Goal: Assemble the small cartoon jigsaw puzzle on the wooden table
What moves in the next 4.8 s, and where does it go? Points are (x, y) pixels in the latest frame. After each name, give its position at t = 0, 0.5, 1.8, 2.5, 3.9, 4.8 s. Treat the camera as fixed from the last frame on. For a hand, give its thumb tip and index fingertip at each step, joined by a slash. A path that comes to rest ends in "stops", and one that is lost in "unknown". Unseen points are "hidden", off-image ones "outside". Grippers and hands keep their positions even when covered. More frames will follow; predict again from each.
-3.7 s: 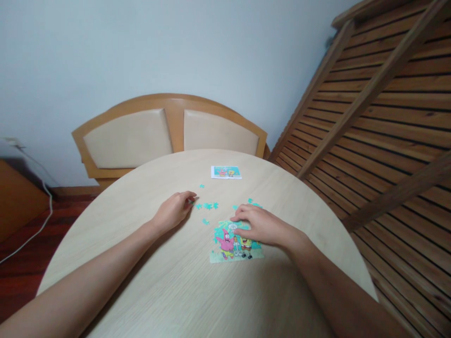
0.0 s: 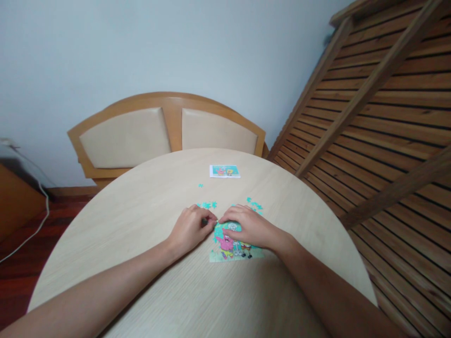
left hand: (214, 222)/(216, 224) (202, 212)/(203, 207) (205, 227)/(207, 221) (211, 227)/(211, 223) unknown
right hand: (224, 232)/(219, 225) (224, 233)/(218, 228) (225, 233)/(219, 227) (225, 234)/(219, 227) (263, 198)/(259, 198) (255, 210)/(254, 208)

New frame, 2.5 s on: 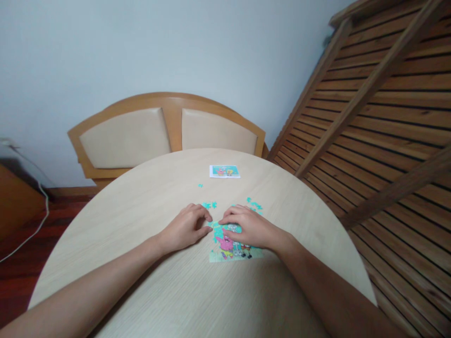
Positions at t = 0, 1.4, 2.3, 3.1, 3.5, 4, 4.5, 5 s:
partly assembled cartoon jigsaw puzzle: (235, 240) (235, 240) (230, 235) (225, 227) stops
right hand: (225, 234)/(218, 227) (262, 198)/(259, 198) (255, 210)/(254, 208) (248, 212)/(246, 211) (247, 213)/(246, 210) (251, 216)/(246, 213) (249, 215)/(249, 210) (248, 217)/(247, 214)

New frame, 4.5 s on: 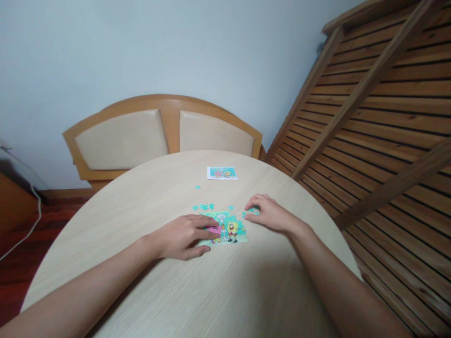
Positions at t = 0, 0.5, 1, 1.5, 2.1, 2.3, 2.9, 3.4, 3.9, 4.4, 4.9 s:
small turquoise puzzle piece: (245, 214) (245, 217) (246, 227) (247, 229) (246, 229) (246, 229) (246, 229) (246, 229) (248, 236) stops
small turquoise puzzle piece: (231, 208) (231, 208) (231, 208) (231, 208) (231, 208) (231, 208) (231, 208) (231, 208) (231, 208) (245, 209) hidden
right hand: (246, 216)/(246, 211) (245, 218)/(244, 215) (248, 227)/(244, 227) (250, 228)/(245, 228) (247, 228)/(247, 229) (249, 228)/(249, 229) (251, 228)/(251, 230) (250, 233)/(249, 231) (235, 209)/(230, 206) (243, 212)/(242, 210) (243, 211)/(245, 212)

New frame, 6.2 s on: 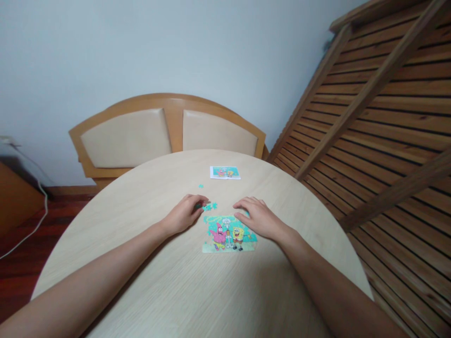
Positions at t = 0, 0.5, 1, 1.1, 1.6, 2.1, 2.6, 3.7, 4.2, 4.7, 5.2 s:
small turquoise puzzle piece: (205, 207) (205, 206) (217, 217) (221, 219) (236, 209) (238, 216) stops
left hand: (202, 209)/(207, 202) (202, 206)/(204, 199) (217, 220)/(215, 206) (217, 221)/(217, 211) (219, 264)/(230, 254) (217, 265)/(230, 255) (217, 265)/(230, 254) (204, 208)/(203, 191) (203, 205)/(204, 189) (205, 207)/(206, 192) (209, 214)/(217, 210)
right hand: (236, 214)/(234, 209) (235, 215)/(233, 210) (219, 223)/(213, 216) (225, 218)/(218, 215) (237, 207)/(233, 206) (238, 214)/(241, 216) (239, 216)/(242, 219) (243, 210)/(243, 212) (254, 204)/(253, 205) (259, 203)/(256, 204) (259, 208)/(255, 205)

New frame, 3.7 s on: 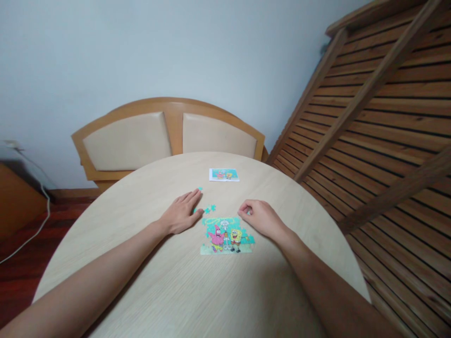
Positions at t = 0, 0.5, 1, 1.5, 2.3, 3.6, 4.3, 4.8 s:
small turquoise puzzle piece: hidden (258, 219) (258, 219) (258, 219) (260, 217) (243, 224) stops
left hand: (202, 210)/(202, 193) (202, 207)/(203, 191) (203, 209)/(204, 195) (207, 217)/(215, 212) (214, 233)/(223, 228) (218, 262)/(231, 251) stops
right hand: (241, 212)/(241, 214) (252, 205)/(251, 207) (257, 204)/(254, 206) (257, 210)/(253, 207) (258, 225)/(259, 221) (245, 227)/(242, 223) (258, 207)/(257, 209) (257, 210)/(254, 210)

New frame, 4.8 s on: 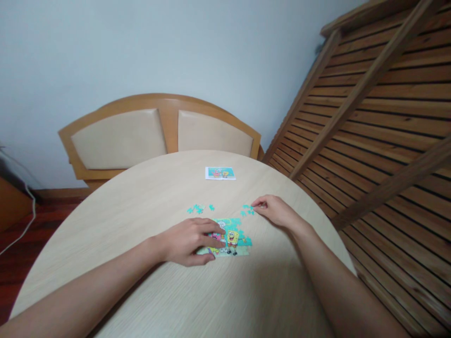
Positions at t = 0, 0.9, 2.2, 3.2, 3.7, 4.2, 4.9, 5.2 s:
small turquoise puzzle piece: (251, 211) (252, 209) (210, 223) (199, 243) stops
right hand: (255, 208)/(251, 208) (253, 212)/(251, 208) (212, 229)/(214, 225) (211, 253)/(207, 235) (211, 252)/(207, 237) (210, 261)/(202, 246) (212, 257)/(203, 242) (213, 256)/(204, 240)

